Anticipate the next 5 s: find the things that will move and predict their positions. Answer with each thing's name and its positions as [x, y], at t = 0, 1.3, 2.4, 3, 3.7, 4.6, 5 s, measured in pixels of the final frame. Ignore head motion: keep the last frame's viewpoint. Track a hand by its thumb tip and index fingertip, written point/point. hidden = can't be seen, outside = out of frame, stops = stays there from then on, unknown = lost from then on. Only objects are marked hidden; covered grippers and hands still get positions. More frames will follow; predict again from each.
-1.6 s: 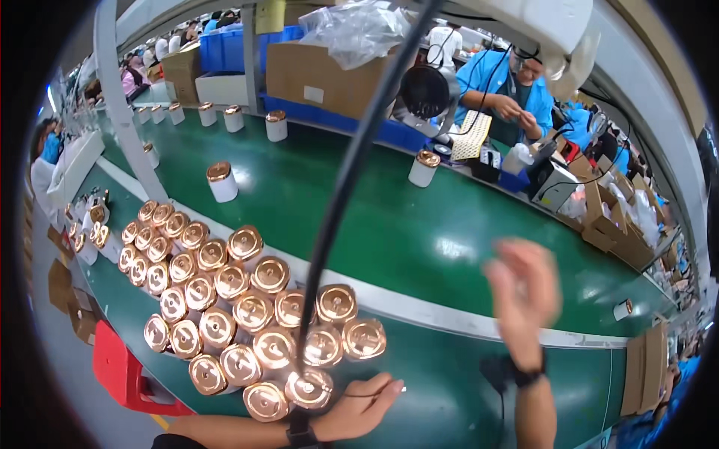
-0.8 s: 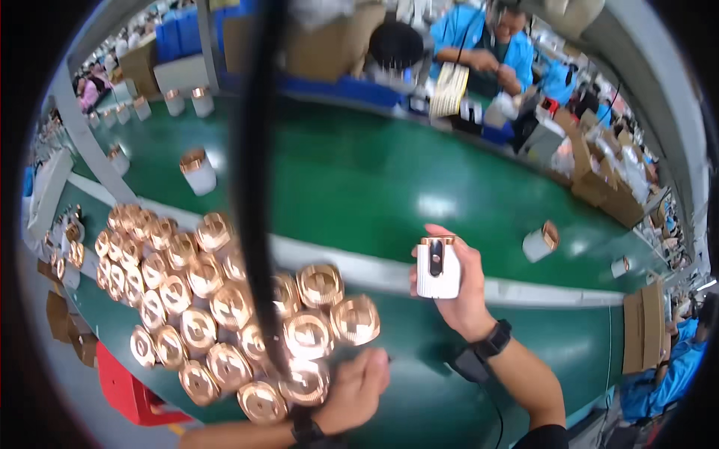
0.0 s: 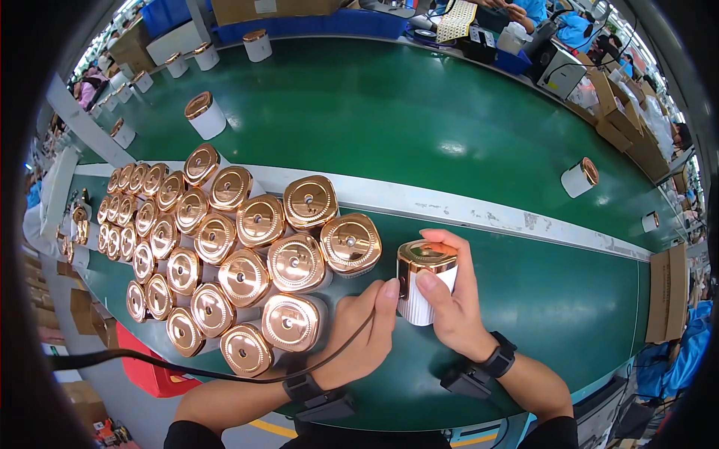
black charging cable: [208, 374] [490, 175] [187, 298] [182, 363] [230, 276] [227, 161] [188, 153]
white humidifier with gold lid: [427, 281] [557, 156] stops
white humidifier with gold lid: [206, 116] [206, 116] [435, 273] [428, 283] [426, 263] [546, 152] [546, 152]
white humidifier with gold lid: [257, 45] [257, 45] [257, 45] [257, 45] [257, 45] [332, 36] [349, 77]
left hand: [391, 283]/[388, 315] [394, 275]/[400, 305] [396, 277]/[390, 315] [399, 285]/[393, 301] [389, 267]/[390, 305] [391, 283]/[392, 316] [385, 275]/[391, 311]
right hand: [414, 278]/[428, 230] [242, 112]/[264, 57] [423, 261]/[426, 219] [404, 267]/[424, 237] [400, 257]/[437, 213] [336, 50]/[376, 27] [399, 63]/[378, 70]

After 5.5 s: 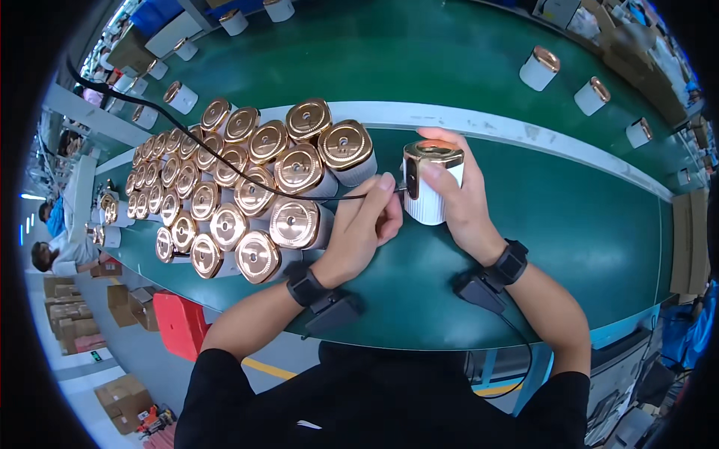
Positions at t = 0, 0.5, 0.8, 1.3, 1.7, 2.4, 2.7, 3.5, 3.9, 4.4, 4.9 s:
black charging cable: [219, 157] [208, 230] [208, 232] [209, 244] [212, 232] [190, 172] [255, 155] [266, 192] [207, 198] [201, 241] [297, 229]
white humidifier with gold lid: [431, 182] [398, 170] [386, 168] [382, 164] [389, 165] [532, 69] [538, 53] stops
white humidifier with gold lid: [279, 9] [279, 9] [279, 9] [279, 9] [279, 9] [279, 9] [279, 9] [373, 82] [381, 140] [372, 148] [390, 144]
left hand: [385, 175]/[391, 214] [390, 193]/[388, 223] [389, 194]/[389, 225] [392, 197]/[392, 228] [397, 195]/[396, 227] [378, 185]/[380, 227] [373, 179]/[384, 220] [377, 186]/[388, 228] [383, 195]/[385, 234] [389, 197]/[391, 222] [387, 192]/[395, 219]
right hand: [423, 166]/[421, 135] [407, 172]/[415, 142] [405, 168]/[412, 149] [411, 166]/[414, 153] [410, 160]/[413, 156] [527, 76]/[553, 79] [373, 49]/[387, 28] [448, 97]/[424, 90] [412, 184]/[423, 136] [404, 175]/[409, 150] [421, 159]/[429, 134]

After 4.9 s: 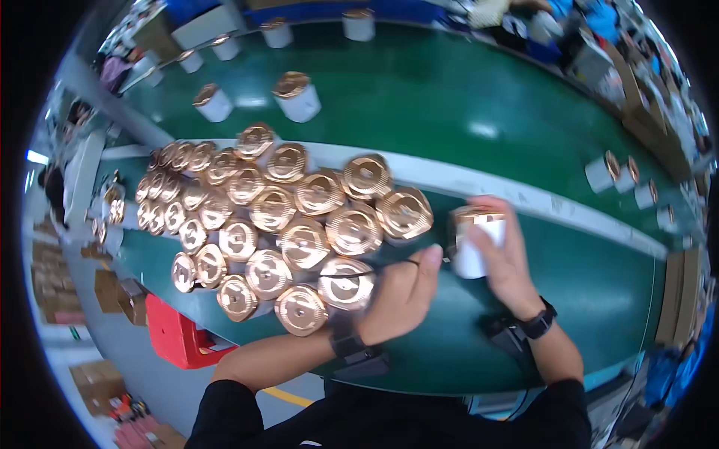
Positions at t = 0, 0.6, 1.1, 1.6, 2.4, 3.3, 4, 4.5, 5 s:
black charging cable: [337, 275] [526, 163] [562, 175] [242, 250] [250, 249] [245, 178] [256, 167] [282, 183] [281, 225]
white humidifier with gold lid: [477, 240] [603, 184] stops
white humidifier with gold lid: [297, 98] [297, 98] [448, 153] [470, 248] [467, 251] [566, 144] stops
white humidifier with gold lid: [358, 24] [358, 24] [358, 24] [358, 24] [358, 24] [358, 24] [503, 259] [508, 265] [451, 273]
left hand: [434, 254]/[433, 276] [440, 250]/[438, 274] [433, 261]/[429, 288] [435, 253]/[433, 282] [433, 253]/[430, 286] [431, 251]/[432, 286] [416, 229]/[424, 268] [431, 245]/[431, 276] [440, 262]/[435, 292]
right hand: [470, 228]/[477, 201] [337, 113]/[362, 53] [481, 170]/[452, 107] [472, 256]/[456, 196] [459, 250]/[461, 197] [425, 38]/[444, 10] [489, 263]/[494, 228] [488, 262]/[513, 207] [487, 241]/[464, 204]

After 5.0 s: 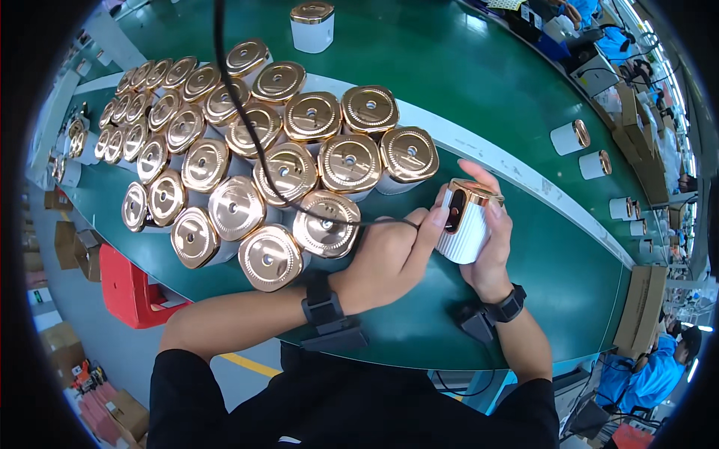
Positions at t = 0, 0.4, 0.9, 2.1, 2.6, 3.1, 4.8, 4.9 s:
black charging cable: [258, 152] [244, 150] [289, 73] [212, 167] [194, 205] [196, 206] [251, 162] [256, 167]
white humidifier with gold lid: [466, 221] [467, 224] [545, 126] [582, 168] stops
white humidifier with gold lid: [312, 27] [312, 27] [312, 27] [492, 186] [484, 182] [474, 188] [554, 127] [554, 127]
white humidifier with gold lid: outside outside outside outside hidden hidden [469, 221] [468, 226]
left hand: [439, 214]/[424, 250] [442, 221]/[429, 244] [424, 196]/[411, 252] [418, 196]/[413, 237] [422, 199]/[412, 235] [423, 209]/[415, 231] [425, 197]/[416, 234] [424, 196]/[414, 234]
right hand: [490, 199]/[464, 161] [474, 202]/[463, 174] [549, 113]/[566, 119] [446, 201]/[463, 148] [449, 193]/[467, 151] [448, 187]/[456, 159] [459, 244]/[468, 207] [454, 245]/[467, 203]

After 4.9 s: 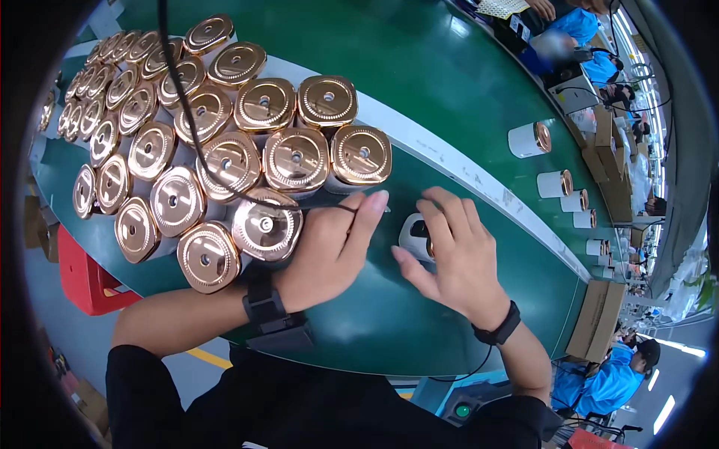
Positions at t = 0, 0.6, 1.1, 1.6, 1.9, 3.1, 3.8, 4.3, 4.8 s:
black charging cable: [202, 157] [262, 135] [258, 181] [212, 174] [221, 156] [93, 144] [182, 164] [180, 165] [195, 73]
white humidifier with gold lid: [420, 239] [404, 252] [411, 246] [411, 241] [427, 240] [562, 157] stops
white humidifier with gold lid: hidden hidden hidden hidden hidden [462, 17] [429, 213] [422, 211] [533, 107]
left hand: [376, 201]/[362, 239] [394, 229]/[383, 260] [398, 246]/[387, 261] [395, 246]/[381, 262] [399, 229]/[382, 261] [376, 216]/[364, 257] [379, 207]/[358, 256] [373, 205]/[352, 252] [376, 212]/[366, 252]
right hand: [404, 252]/[422, 210] [423, 252]/[432, 199] [440, 237]/[427, 197] [424, 227]/[412, 201] [423, 221]/[419, 197] [459, 29]/[451, 24] [410, 217]/[426, 171] [407, 204]/[419, 171] [501, 94]/[529, 97]

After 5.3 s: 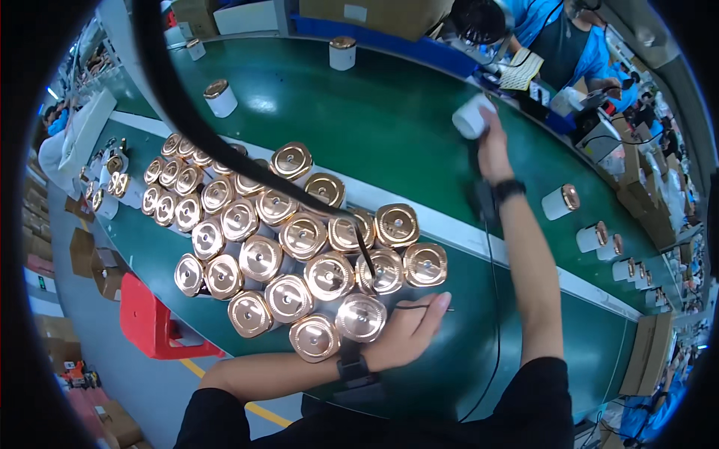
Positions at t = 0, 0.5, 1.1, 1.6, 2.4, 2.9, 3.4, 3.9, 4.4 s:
black charging cable: [270, 180] [272, 228] [267, 280] [272, 267] [583, 274] [559, 249] [263, 264] [263, 284] [270, 263]
white humidifier with gold lid: [473, 116] [469, 286] [464, 295] [461, 298] [559, 217] stops
white humidifier with gold lid: [343, 53] [343, 53] [343, 53] [343, 53] [343, 53] [441, 107] [464, 294] [461, 297] [456, 295]
left hand: [440, 298]/[433, 326] [430, 285]/[423, 319] [430, 294]/[422, 321] [435, 294]/[422, 324] [439, 304]/[431, 322] [434, 301]/[426, 326] [431, 293]/[423, 324] [432, 293]/[417, 324] [433, 294]/[424, 321]
right hand: [484, 113]/[479, 108] [466, 279]/[471, 244] [451, 293]/[472, 259] [456, 280]/[463, 262] [465, 116]/[491, 109] [457, 96]/[438, 94] [450, 293]/[471, 257] [467, 287]/[470, 258] [460, 278]/[457, 261]

